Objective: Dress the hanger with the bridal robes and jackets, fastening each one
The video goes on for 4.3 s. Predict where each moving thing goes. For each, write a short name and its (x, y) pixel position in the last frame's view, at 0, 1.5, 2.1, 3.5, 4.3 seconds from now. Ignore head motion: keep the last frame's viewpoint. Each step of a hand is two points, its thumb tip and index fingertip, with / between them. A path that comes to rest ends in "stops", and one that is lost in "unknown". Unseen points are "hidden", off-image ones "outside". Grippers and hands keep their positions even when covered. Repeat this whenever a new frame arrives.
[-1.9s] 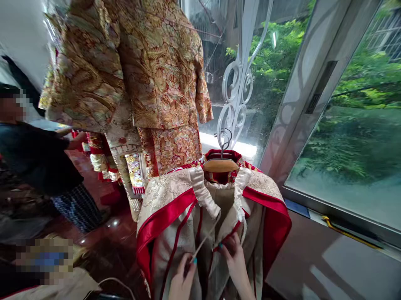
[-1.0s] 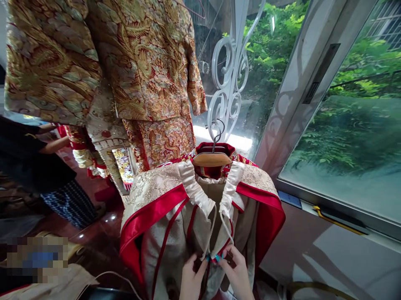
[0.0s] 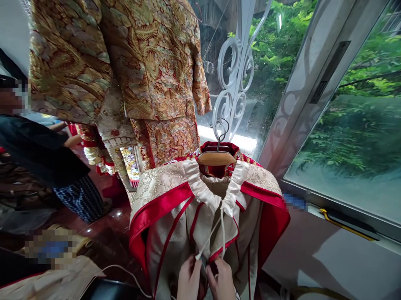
left hand: (200, 252)/(200, 257) (208, 235)/(213, 231) (210, 244)/(217, 239) (178, 262)/(172, 253) (213, 247)/(214, 247)
right hand: (208, 262)/(206, 262) (209, 255)/(210, 243) (216, 250)/(213, 249) (215, 246)/(214, 250) (214, 251)/(213, 246)

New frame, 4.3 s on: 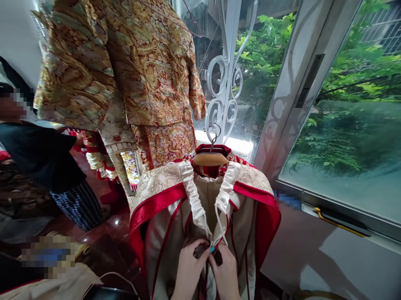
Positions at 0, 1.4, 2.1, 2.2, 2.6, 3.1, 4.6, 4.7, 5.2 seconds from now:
left hand: (209, 244)/(209, 245) (214, 241)/(206, 256) (200, 234)/(201, 230) (200, 235)/(201, 233) (200, 236)/(202, 233) (203, 238)/(204, 234) (200, 250)/(205, 248) (203, 259)/(206, 250) (205, 253)/(211, 245)
right hand: (210, 250)/(209, 245) (209, 251)/(207, 251) (210, 248)/(210, 247) (212, 248)/(212, 248) (211, 244)/(208, 242) (207, 243)/(207, 247) (206, 254)/(210, 266) (207, 255)/(210, 266) (212, 230)/(211, 240)

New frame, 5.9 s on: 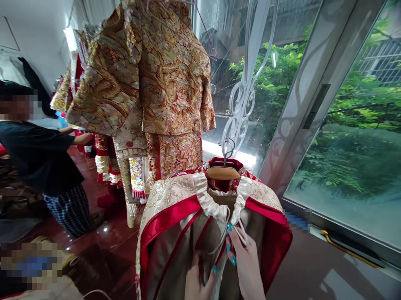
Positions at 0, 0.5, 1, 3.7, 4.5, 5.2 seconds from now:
cream and red drawstring bridal skirt: (213, 238) (213, 238) (213, 240) (216, 237) (213, 220) (215, 225)
left hand: (212, 263)/(207, 246) (221, 247)/(223, 244) unknown
right hand: (228, 225)/(226, 237) (229, 231)/(226, 239) (227, 227)/(222, 238) (233, 164)/(232, 152) (226, 154)/(223, 139) (265, 189)/(258, 183)

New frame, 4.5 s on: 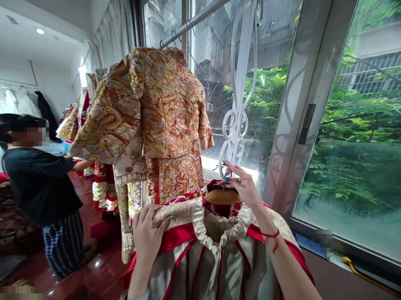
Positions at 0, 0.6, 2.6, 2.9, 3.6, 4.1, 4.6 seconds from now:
cream and red drawstring bridal skirt: (218, 257) (220, 261) (228, 294) outside (229, 292) (232, 282) (229, 269)
left hand: (169, 214)/(163, 208) (223, 253)/(204, 240) unknown
right hand: (227, 178)/(222, 163) (272, 213)/(264, 207) (214, 220)/(212, 226) (216, 217)/(210, 226) (210, 224)/(218, 234) (237, 246)/(233, 245) (207, 201)/(196, 198)

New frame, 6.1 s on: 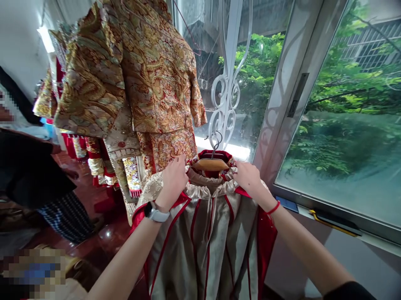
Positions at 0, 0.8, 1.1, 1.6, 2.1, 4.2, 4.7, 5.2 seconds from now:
cream and red drawstring bridal skirt: (208, 233) (214, 235) (214, 229) (209, 224) (213, 221) (211, 229) (210, 224) (212, 225)
left hand: (181, 172)/(185, 162) (177, 165)/(184, 157) (186, 168)/(194, 166) (172, 188)/(167, 178) (155, 179)/(154, 179) unknown
right hand: (239, 172)/(235, 169) (240, 167)/(236, 172) (239, 160)/(230, 163) (250, 173)/(246, 165) (260, 177)/(256, 174) (210, 224)/(196, 213) (213, 222)/(208, 218) (225, 211)/(220, 216)

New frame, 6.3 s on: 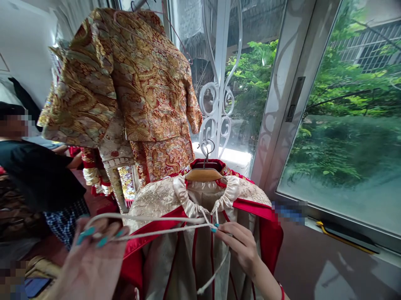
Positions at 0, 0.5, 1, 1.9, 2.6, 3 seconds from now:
right hand: (225, 238)/(212, 234) (242, 215)/(238, 213) (218, 213)/(216, 218) (232, 209)/(228, 214) (202, 204)/(199, 207) (209, 198)/(207, 203)

